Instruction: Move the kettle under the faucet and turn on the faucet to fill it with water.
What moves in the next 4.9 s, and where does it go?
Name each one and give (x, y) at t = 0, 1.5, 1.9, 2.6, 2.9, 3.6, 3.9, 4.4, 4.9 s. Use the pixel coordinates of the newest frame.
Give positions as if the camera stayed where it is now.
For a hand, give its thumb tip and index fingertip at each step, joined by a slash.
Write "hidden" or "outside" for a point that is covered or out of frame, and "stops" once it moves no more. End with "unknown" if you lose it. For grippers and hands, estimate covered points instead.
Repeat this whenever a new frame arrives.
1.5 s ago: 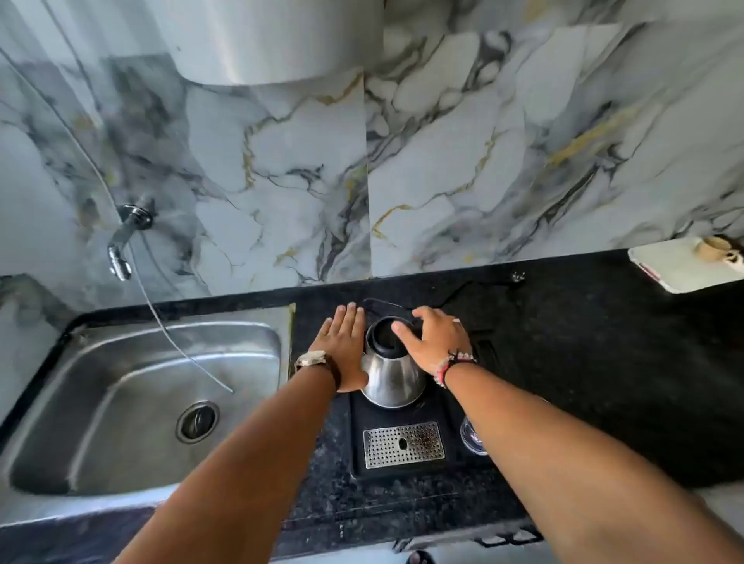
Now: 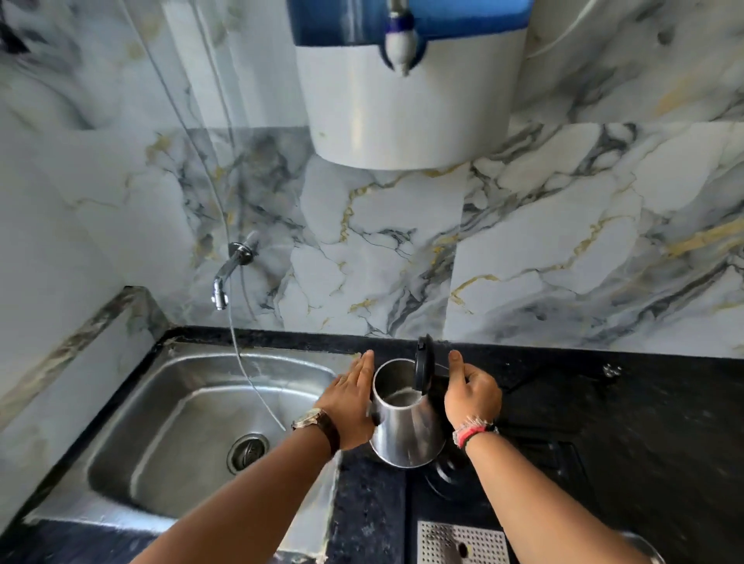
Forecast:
stainless steel electric kettle: (407, 419) (227, 350) (226, 356) (225, 360) (226, 360) (215, 356) (219, 358) (216, 360) (239, 374)
black hinged kettle lid: (424, 364) (249, 318) (246, 323) (245, 326) (247, 327) (239, 322) (242, 324) (238, 327) (267, 336)
left hand: (376, 416)/(368, 350) (205, 355)/(222, 316) (213, 366)/(217, 318) (211, 368)/(214, 319) (213, 368)/(215, 319) (211, 301)/(222, 301) (217, 298)/(224, 297) (213, 307)/(213, 299) (230, 365)/(232, 328)
right hand: (456, 352)/(462, 397) (266, 307)/(266, 338) (263, 311)/(260, 340) (263, 314)/(260, 345) (265, 315)/(263, 347) (263, 314)/(258, 345) (266, 316)/(262, 348) (264, 319)/(259, 349) (295, 332)/(291, 357)

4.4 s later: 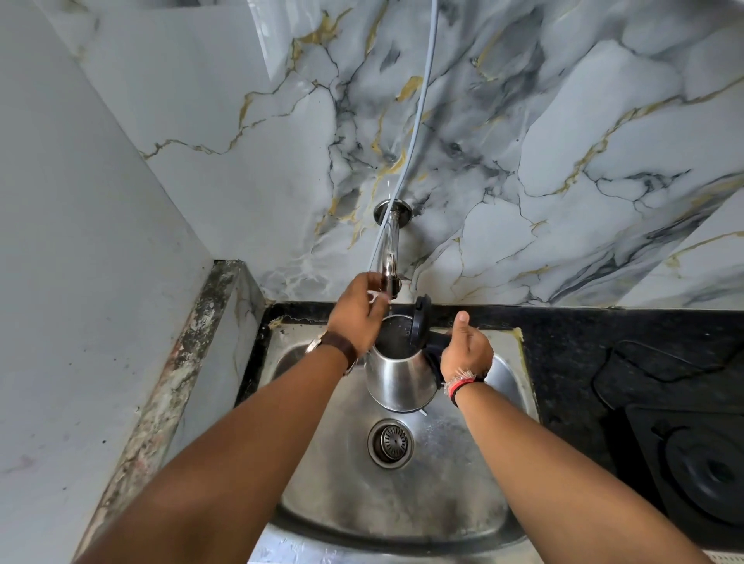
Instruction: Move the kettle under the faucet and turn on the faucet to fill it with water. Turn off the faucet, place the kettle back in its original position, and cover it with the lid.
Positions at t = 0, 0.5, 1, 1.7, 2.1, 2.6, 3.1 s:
stainless steel electric kettle: (401, 367) (462, 394) (697, 472) outside outside outside outside
black hinged kettle lid: (420, 321) (490, 340) (743, 402) outside outside outside outside
left hand: (389, 297)/(383, 284) (458, 387)/(424, 327) (706, 467)/(636, 380) outside outside outside outside
right hand: (466, 311)/(453, 349) (550, 338)/(514, 362) outside outside outside outside outside

